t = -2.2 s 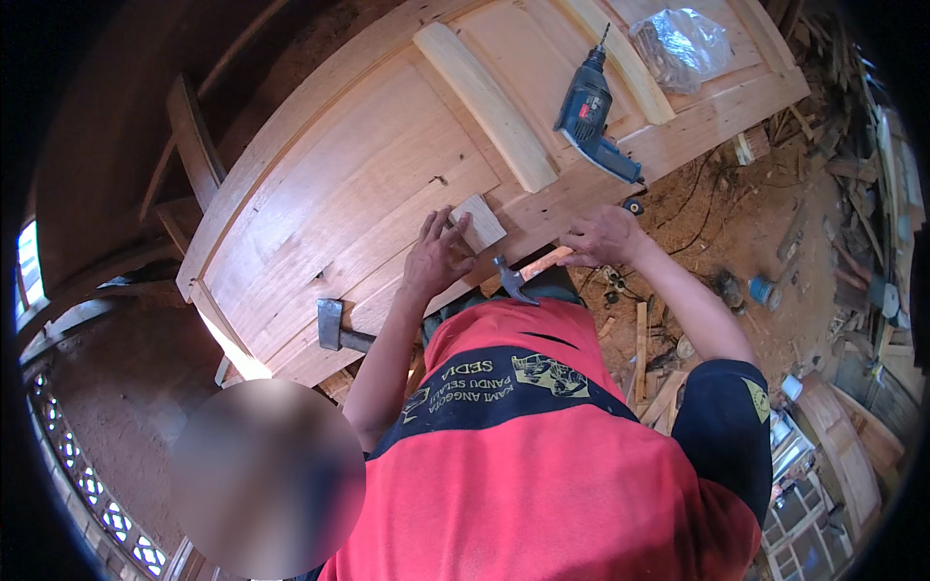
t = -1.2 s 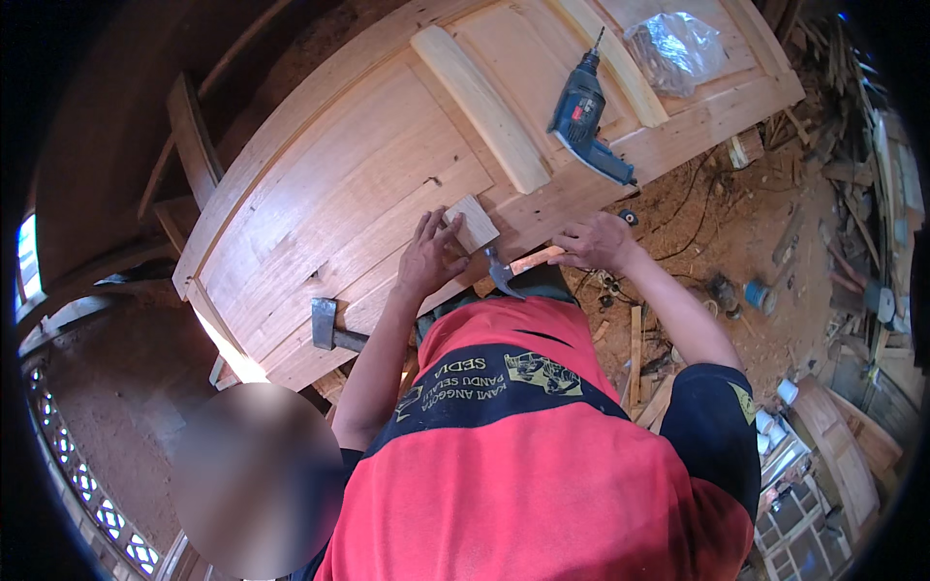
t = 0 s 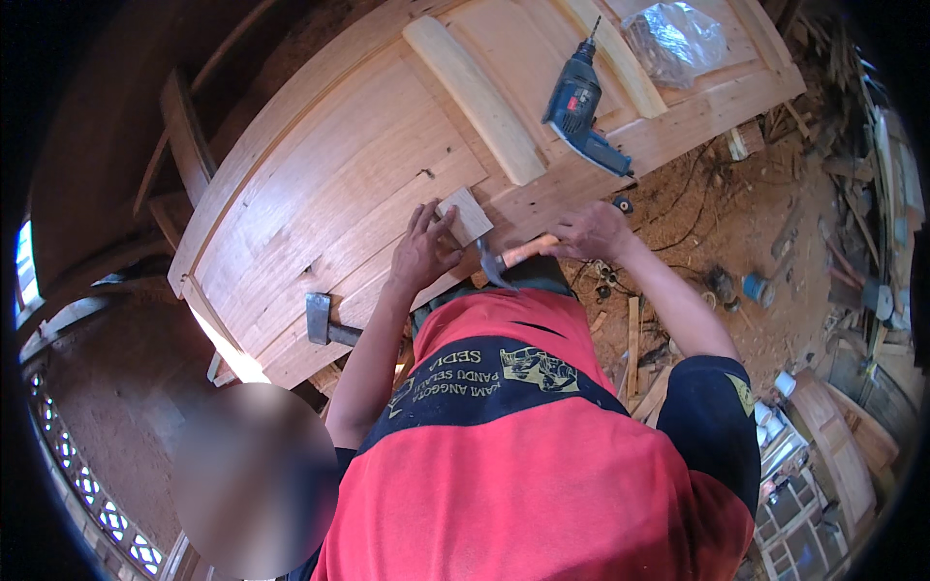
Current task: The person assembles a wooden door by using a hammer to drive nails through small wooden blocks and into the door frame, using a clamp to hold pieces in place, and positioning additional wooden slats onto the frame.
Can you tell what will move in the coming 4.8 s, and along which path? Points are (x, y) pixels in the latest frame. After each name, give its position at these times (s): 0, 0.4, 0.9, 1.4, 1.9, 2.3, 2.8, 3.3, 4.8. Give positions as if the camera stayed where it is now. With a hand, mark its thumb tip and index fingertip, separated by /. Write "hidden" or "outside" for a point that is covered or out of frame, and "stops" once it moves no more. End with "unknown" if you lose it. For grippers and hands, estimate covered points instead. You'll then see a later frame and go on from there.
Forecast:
claw hammer with orange and black handle: (529, 248) (542, 241) (569, 228) (574, 230) (568, 205) (575, 204) (583, 195) (512, 194) (232, 220)
small square wooden block: (464, 216) (463, 216) (336, 242) (371, 207) (348, 145) (350, 143) (339, 195) (281, 370) (194, 260)
left hand: (459, 254)/(455, 208) (458, 257)/(449, 210) (354, 256)/(315, 253) (400, 224)/(347, 209) (362, 170)/(332, 136) (365, 163)/(333, 131) (321, 212)/(342, 189) (281, 354)/(281, 386) (196, 267)/(179, 257)
right hand: (551, 252)/(567, 234) (558, 252)/(571, 235) (585, 248)/(596, 241) (588, 249)/(602, 249) (584, 225)/(601, 224) (587, 223)/(605, 223) (584, 217)/(601, 219) (515, 221)/(537, 223) (231, 230)/(242, 222)

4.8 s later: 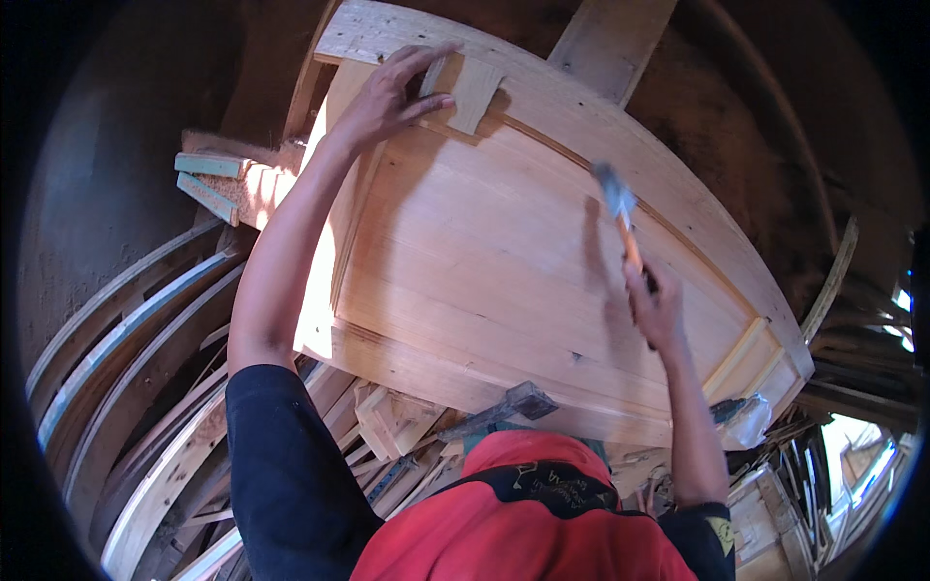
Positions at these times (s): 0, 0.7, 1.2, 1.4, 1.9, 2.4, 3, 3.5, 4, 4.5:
claw hammer with orange and black handle: (626, 237) (541, 49) (581, 43) (630, 107) (590, 347) (592, 341) (636, 397) (653, 463) (669, 482) (684, 491)
small square wooden block: (466, 92) (464, 92) (465, 91) (472, 86) (354, 159) (494, 368) (587, 414) (640, 469) (660, 486) (692, 468)
left hand: (449, 100)/(450, 41) (447, 109)/(427, 56) (445, 107)/(429, 63) (441, 96)/(428, 48) (311, 169)/(320, 138) (473, 339)/(475, 328) (586, 395)/(579, 397) (645, 460)/(642, 455) (661, 491)/(665, 480) (696, 467)/(700, 459)
right hand: (629, 267)/(628, 263) (563, 52)/(570, 72) (580, 54)/(579, 66) (632, 125)/(625, 138) (611, 373)/(617, 355) (610, 369)/(621, 358) (623, 427)/(628, 418) (627, 484)/(634, 475) (651, 493)/(651, 490) (673, 495)/(669, 495)

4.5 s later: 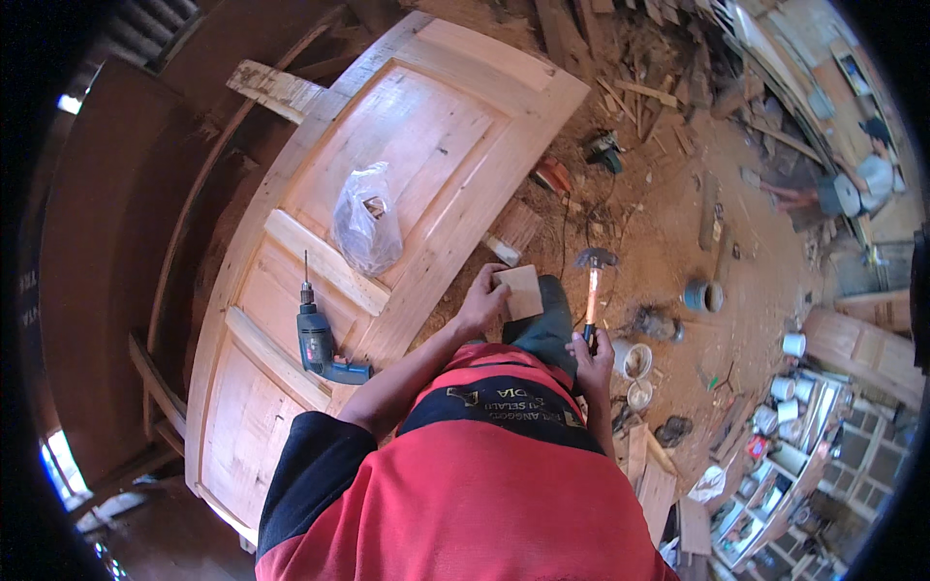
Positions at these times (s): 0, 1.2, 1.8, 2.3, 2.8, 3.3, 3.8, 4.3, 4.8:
claw hammer with orange and black handle: (593, 295) (542, 125) (550, 119) (459, 132) (462, 157) (524, 179) (600, 167) (659, 268) (602, 415)
small square wooden block: (519, 292) (341, 306) (269, 193) (253, 219) (328, 334) (374, 236) (574, 220) (626, 301) (578, 407)
clear plastic bag of wooden pegs: (368, 219) (368, 219) (368, 219) (368, 219) (368, 219) (376, 223) (572, 186) (592, 296) (573, 389)
left hand: (508, 289)/(507, 271) (318, 314)/(316, 307) (263, 197)/(259, 200) (248, 232)/(248, 233) (298, 320)/(313, 315) (385, 202)/(358, 190) (552, 173)/(555, 201) (598, 277)/(592, 276) (438, 355)/(431, 355)
right hand: (576, 335)/(580, 339) (548, 146)/(558, 140) (556, 144)/(563, 140) (484, 143)/(482, 135) (494, 172)/(499, 167) (549, 213)/(560, 216) (594, 247)/(595, 207) (626, 312)/(637, 298) (578, 407)/(580, 405)

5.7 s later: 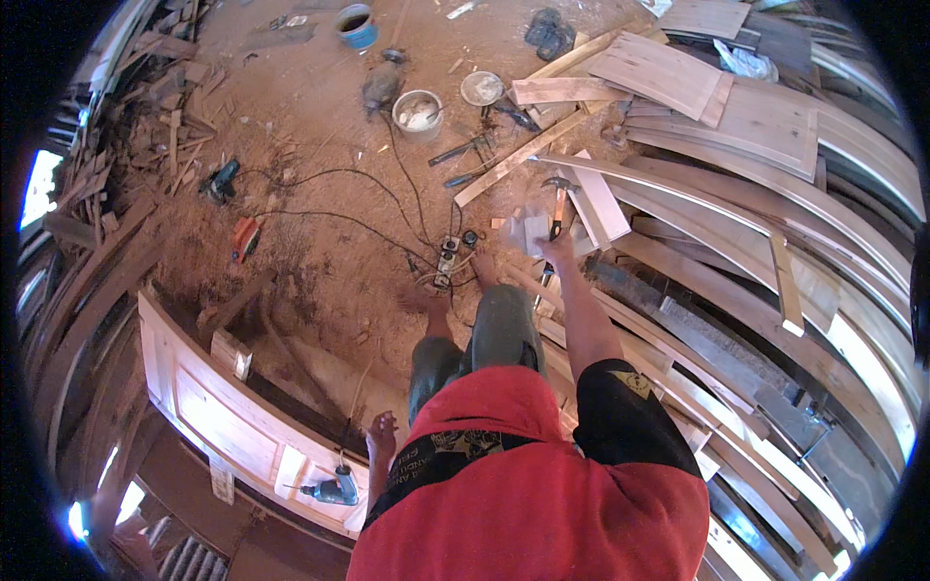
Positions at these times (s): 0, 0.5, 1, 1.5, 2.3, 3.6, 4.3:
claw hammer with orange and black handle: (558, 215) (566, 215) (574, 210) (531, 253) (380, 284) (564, 280) (489, 405)
small square wooden block: (538, 234) (549, 239) (558, 236) hidden hidden (517, 210) (517, 210)
clear plastic bag of wooden pegs: (517, 232) (533, 244) (541, 245) (539, 223) hidden (538, 221) (538, 221)
heavy dark square-headed mallet: hidden hidden hidden hidden (531, 525) (397, 305) (468, 211)
left hand: (384, 416)/(387, 414) (403, 423)/(404, 423) (413, 433)/(415, 433) (418, 410)/(419, 413) (511, 499)/(513, 507) (383, 341)/(391, 343) (471, 225)/(457, 226)
right hand: (534, 239)/(546, 234) (546, 243)/(566, 234) (554, 239)/(574, 231) (535, 264)/(544, 266) (413, 290)/(423, 286) (559, 299)/(567, 300) (482, 423)/(481, 425)

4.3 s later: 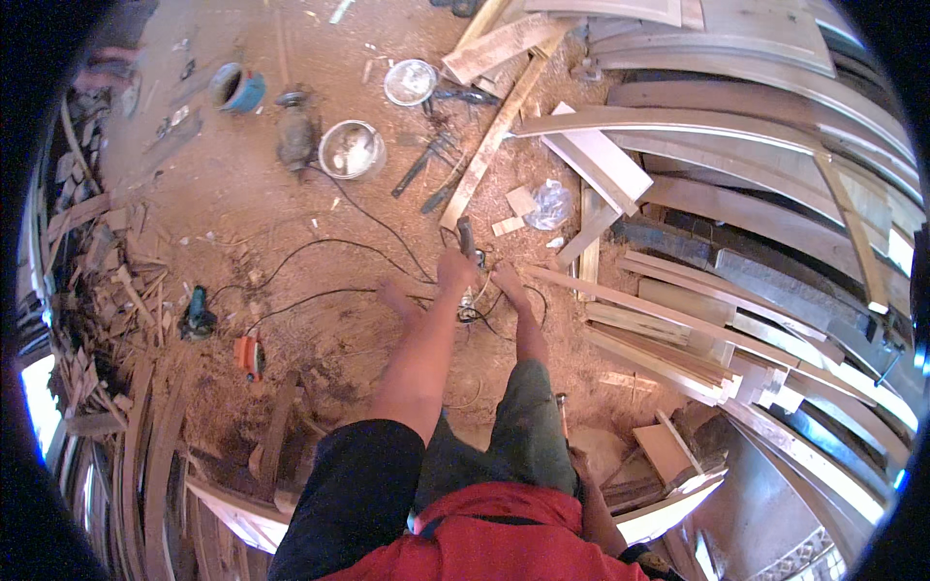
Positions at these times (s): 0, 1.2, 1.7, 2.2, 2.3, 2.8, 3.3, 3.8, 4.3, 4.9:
claw hammer with orange and black handle: (564, 426) (583, 349) (428, 255) (219, 346) (224, 342) (262, 336) (306, 329) (327, 392) (346, 399) (413, 384)
heavy dark square-headed mallet: (465, 237) (462, 194) stops
left hand: (477, 256)/(460, 261) (413, 381)/(411, 373) (317, 448)/(317, 441) (262, 510)/(263, 531) (265, 502)/(265, 524) (239, 481)/(229, 495) (163, 436)/(165, 441) (144, 417)/(148, 416) (136, 378)/(143, 369) (219, 374)/(215, 359)
right hand: (563, 447)/(562, 447) (585, 379)/(591, 381) (449, 284)/(460, 276) (235, 354)/(238, 336) (238, 351)/(241, 331) (255, 261)/(268, 249) (307, 359)/(326, 353) (329, 419)/(344, 419) (339, 416)/(353, 416) (393, 397)/(412, 393)

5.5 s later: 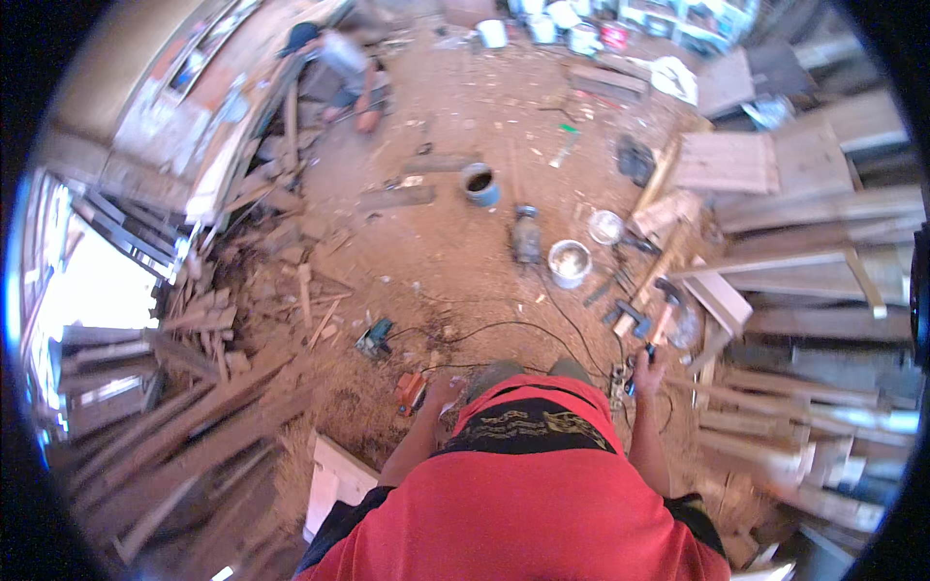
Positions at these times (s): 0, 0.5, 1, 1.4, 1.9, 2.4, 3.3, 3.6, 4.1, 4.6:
claw hammer with orange and black handle: (661, 322) (626, 319) (556, 407) (581, 430) (597, 446) (653, 475) (572, 464) (539, 457) (472, 470) (602, 560)
left hand: (464, 384)/(459, 382) (449, 387)/(445, 385) (418, 397)/(417, 398) (412, 331)/(410, 333) (498, 309)/(502, 302) (520, 312)/(519, 308) (533, 255)/(534, 253) (565, 264)/(564, 262) (538, 271)/(538, 268) (608, 321)/(608, 317)
right hand: (640, 349)/(641, 343) (613, 317)/(618, 309) (563, 422)/(566, 420) (568, 431)/(572, 434) (590, 444)/(585, 453) (644, 465)/(659, 465) (564, 469)/(573, 459) (540, 448)/(529, 447) (493, 451)/(486, 463) outside/(606, 578)

